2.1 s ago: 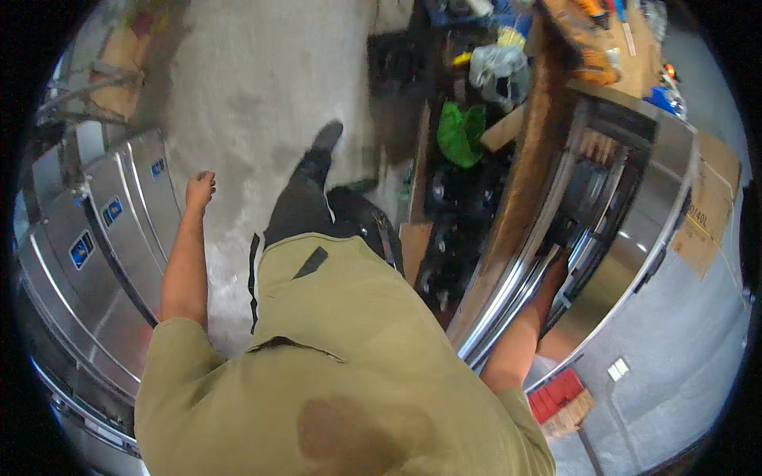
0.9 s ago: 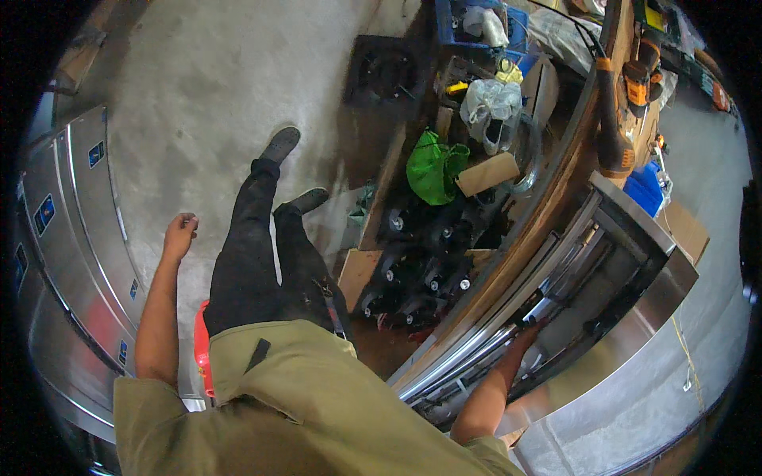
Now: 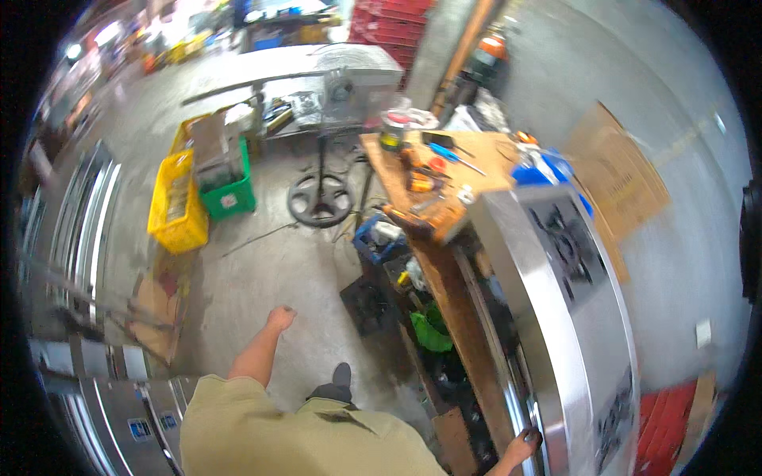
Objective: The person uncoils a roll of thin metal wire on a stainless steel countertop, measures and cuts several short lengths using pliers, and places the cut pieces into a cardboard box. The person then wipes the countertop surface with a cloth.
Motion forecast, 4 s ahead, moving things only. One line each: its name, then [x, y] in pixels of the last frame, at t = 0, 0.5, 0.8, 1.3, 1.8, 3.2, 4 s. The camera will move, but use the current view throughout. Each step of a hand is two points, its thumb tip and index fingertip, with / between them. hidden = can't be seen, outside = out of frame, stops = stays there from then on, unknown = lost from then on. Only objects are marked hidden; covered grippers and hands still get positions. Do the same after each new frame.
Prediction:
left hand: [293, 315]/[287, 313] [354, 374]/[355, 370] [415, 404]/[410, 401] outside outside outside outside
right hand: [527, 428]/[536, 428] outside outside outside outside outside unknown

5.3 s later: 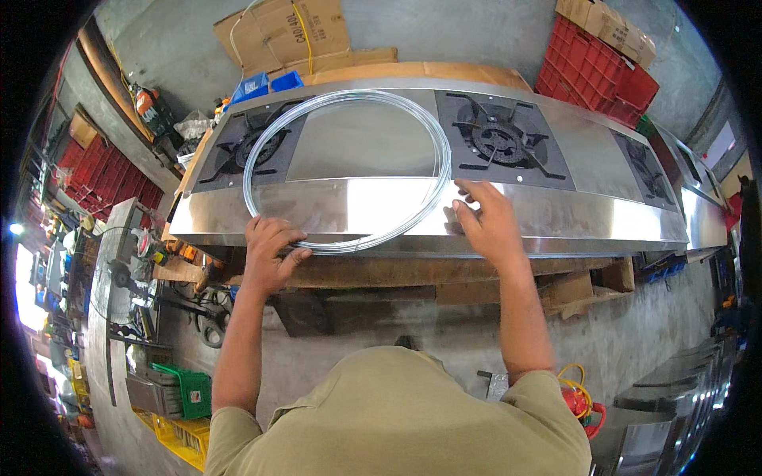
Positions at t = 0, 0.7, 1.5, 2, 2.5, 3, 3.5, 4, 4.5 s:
coil of thin silver metal wire: [348, 171] [338, 175] [331, 178] [331, 175] [336, 174] [340, 171] stops
left hand: [310, 252]/[300, 237] [305, 256]/[296, 240] [317, 258]/[305, 239] [277, 236]/[287, 246] [188, 223]/[199, 223] [212, 140]/[218, 131] [187, 144]/[198, 138] [194, 157]/[205, 152] [171, 145]/[184, 129]
right hand: [459, 206]/[460, 187] [463, 183]/[458, 166] [413, 227]/[422, 209] [400, 242]/[404, 227] [399, 239]/[400, 224] [435, 195]/[443, 174] [449, 213]/[450, 194] [454, 204]/[461, 188] [465, 139]/[465, 126]

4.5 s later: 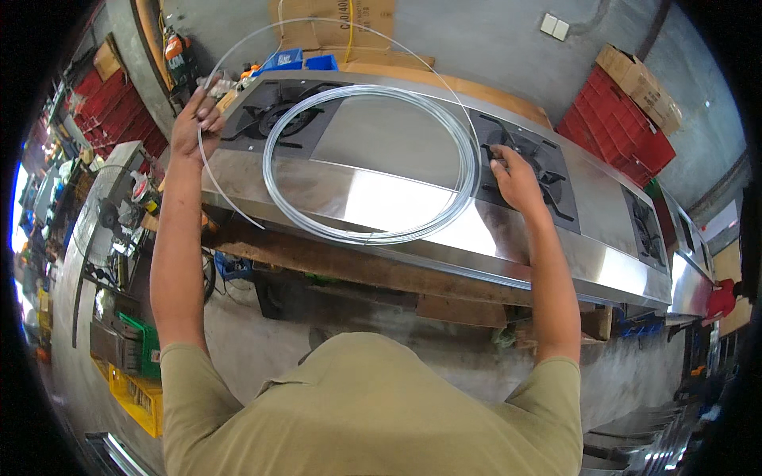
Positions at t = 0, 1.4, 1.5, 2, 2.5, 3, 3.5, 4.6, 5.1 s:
coil of thin silver metal wire: [370, 164] [347, 180] [344, 180] [314, 183] [317, 182] [317, 187] [316, 189] [324, 196] [327, 197]
left hand: [203, 91]/[219, 79] [267, 221]/[277, 223] [272, 220]/[282, 221] [286, 243]/[296, 238] [292, 246]/[300, 244] [303, 264]/[310, 258] [300, 269]/[307, 263] [247, 166]/[241, 161] [244, 163]/[249, 154]
right hand: [492, 162]/[493, 150] [455, 289]/[477, 281] [430, 286]/[454, 280] [317, 275]/[326, 270] [402, 308]/[404, 298] [345, 304]/[356, 295] [350, 317]/[360, 316] [345, 308]/[355, 304] [352, 306]/[373, 300]

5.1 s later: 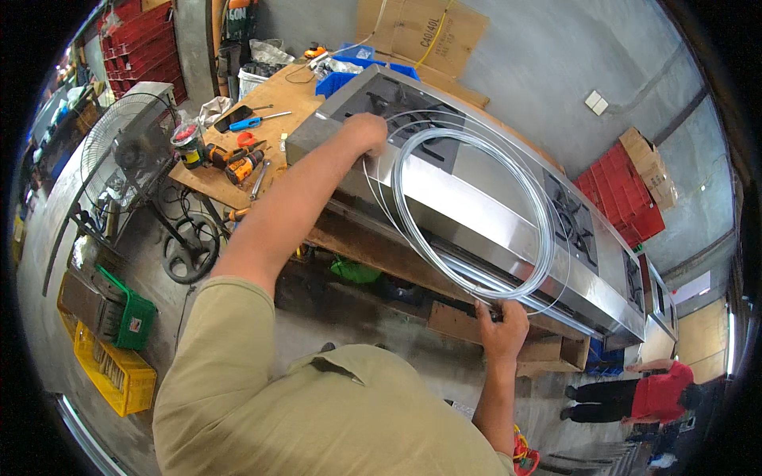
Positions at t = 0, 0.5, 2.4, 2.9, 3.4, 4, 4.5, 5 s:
coil of thin silver metal wire: [472, 213] [469, 214] [474, 222] [477, 214] [482, 214] [480, 200] [524, 223] [524, 224]
left hand: [368, 150]/[368, 142] [362, 196]/[362, 182] [278, 178]/[283, 164] [320, 259]/[335, 257] [257, 168]/[257, 159] outside unknown
right hand: [477, 305]/[493, 302] [478, 302]/[496, 290] [481, 307]/[495, 299] [484, 299]/[495, 288] [498, 299]/[507, 292] [502, 275]/[512, 268] [551, 287]/[557, 269] [527, 257]/[524, 244]

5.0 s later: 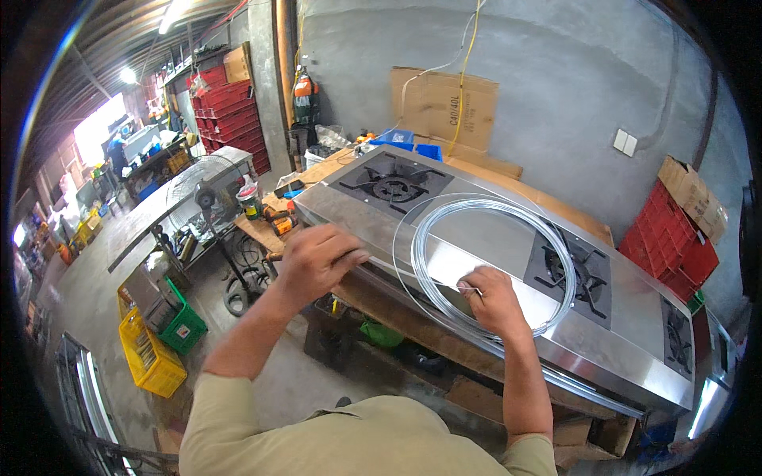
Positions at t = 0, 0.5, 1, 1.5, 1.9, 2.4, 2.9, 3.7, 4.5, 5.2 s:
left hand: [363, 258]/[354, 249] [301, 320]/[288, 310] [282, 328]/[276, 315] [253, 290]/[255, 285] [241, 273]/[244, 269] [238, 266]/[244, 271] [252, 265]/[258, 267] [265, 271]/[272, 276] [236, 290]/[241, 297] [262, 255]/[268, 253]
right hand: [459, 290]/[462, 279] [446, 284]/[448, 273] [390, 235]/[392, 226] [333, 201]/[336, 196] [314, 157]/[315, 156] [247, 175]/[253, 175] [246, 181]/[253, 177] [273, 367]/[279, 372] [257, 392]/[264, 396] [323, 295]/[320, 298]

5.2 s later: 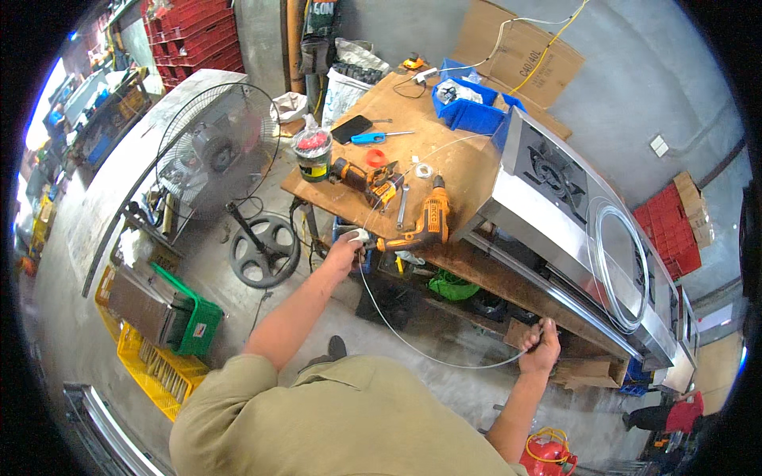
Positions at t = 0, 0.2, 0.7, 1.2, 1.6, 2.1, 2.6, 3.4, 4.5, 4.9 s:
left hand: [361, 241]/[361, 234] [372, 241]/[376, 234] [307, 248]/[310, 235] [353, 240]/[352, 227] [356, 259]/[351, 244] [384, 265]/[357, 247] [408, 289]/[369, 236] [391, 272]/[351, 251] [385, 280]/[366, 260] [374, 277]/[359, 263]
right hand: [549, 320]/[543, 322] [557, 309]/[549, 309] [424, 159]/[416, 162] [401, 150]/[384, 154] [417, 141]/[411, 145] [426, 142]/[422, 144] [433, 140]/[429, 142] [443, 142]/[438, 146] [446, 136]/[443, 140] [439, 136]/[434, 139]

